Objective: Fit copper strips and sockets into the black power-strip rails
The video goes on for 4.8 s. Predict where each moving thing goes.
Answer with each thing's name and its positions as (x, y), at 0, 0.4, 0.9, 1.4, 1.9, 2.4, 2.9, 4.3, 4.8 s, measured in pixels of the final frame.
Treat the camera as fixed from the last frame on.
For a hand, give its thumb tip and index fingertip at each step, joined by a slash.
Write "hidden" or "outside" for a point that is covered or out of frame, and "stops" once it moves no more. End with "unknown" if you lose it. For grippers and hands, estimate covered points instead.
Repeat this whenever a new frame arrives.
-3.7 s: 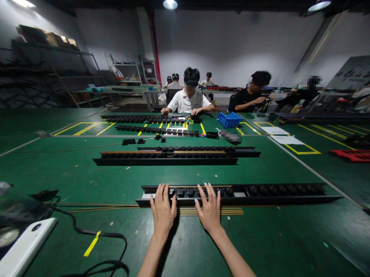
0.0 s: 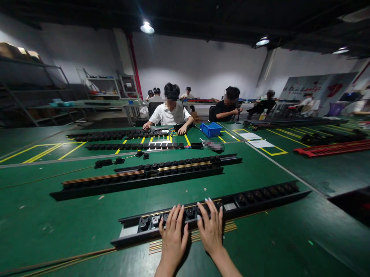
right hand: (202, 218)/(198, 204) (202, 218)/(202, 205) (207, 216)/(207, 203) (213, 213)/(212, 202) (205, 215)/(206, 204) (198, 218)/(198, 205) (191, 223)/(191, 208) (198, 219)/(197, 206) (201, 217)/(200, 206)

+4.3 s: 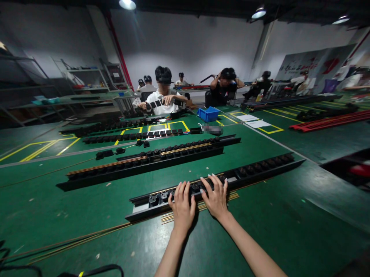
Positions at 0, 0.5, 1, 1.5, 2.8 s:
right hand: (203, 190)/(201, 179) (206, 188)/(204, 179) (211, 185)/(209, 177) (213, 184)/(212, 176) (202, 191)/(200, 180)

